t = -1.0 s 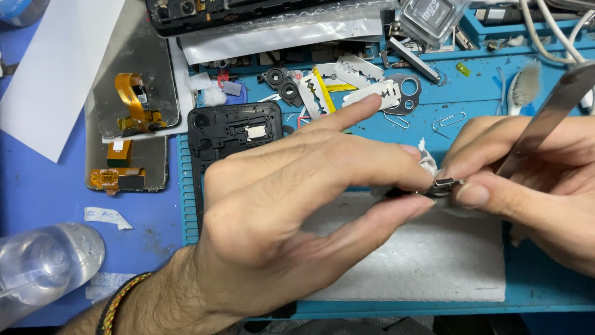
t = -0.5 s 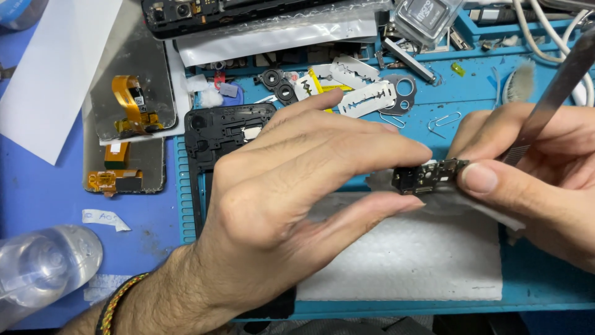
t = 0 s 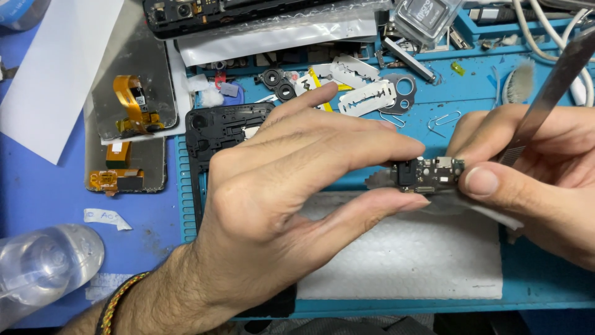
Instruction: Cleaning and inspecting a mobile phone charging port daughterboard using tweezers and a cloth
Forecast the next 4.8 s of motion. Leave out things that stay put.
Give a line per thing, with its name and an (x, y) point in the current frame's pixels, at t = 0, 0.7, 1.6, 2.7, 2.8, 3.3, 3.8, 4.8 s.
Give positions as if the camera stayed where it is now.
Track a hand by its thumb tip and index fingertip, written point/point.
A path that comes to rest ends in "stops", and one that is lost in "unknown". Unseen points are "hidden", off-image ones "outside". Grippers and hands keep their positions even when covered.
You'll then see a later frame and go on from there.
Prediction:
small black charging port daughterboard: (430, 175) (434, 183) (418, 199) (392, 278) (378, 275) (376, 270) stops
stained white cleaning cloth: (451, 199) (457, 197) (451, 210) (440, 269) (440, 269) (440, 269) (425, 255) (434, 247)
silver metal tweezers: (547, 100) (549, 97) (491, 108) outside outside outside outside hidden
black tweezers: hidden hidden hidden (579, 238) (579, 238) (579, 217) (574, 215) (559, 209)
left hand: (419, 202)/(410, 155) (429, 215)/(419, 172) (430, 247)/(433, 190) (374, 314)/(391, 264) (366, 317)/(372, 258) (403, 254)/(412, 215) (412, 248)/(403, 243) (429, 247)/(417, 253)
right hand: (470, 177)/(465, 176) (473, 169)/(463, 174) (430, 170)/(428, 151) outside outside (581, 227)/(582, 195) (565, 260)/(586, 196) (521, 227)/(525, 149)

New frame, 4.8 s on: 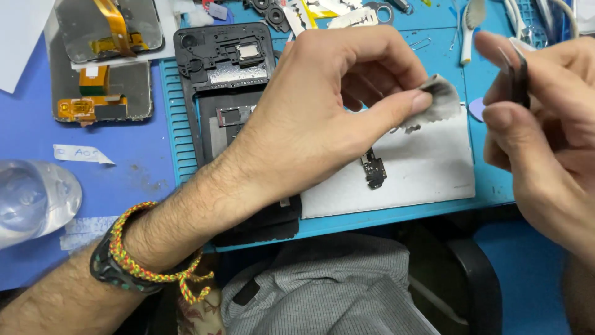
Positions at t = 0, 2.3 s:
stained white cleaning cloth: (433, 104) (424, 163)
black tweezers: (519, 82) (453, 174)
right hand: (492, 102)/(490, 35) (464, 169)/(427, 158)

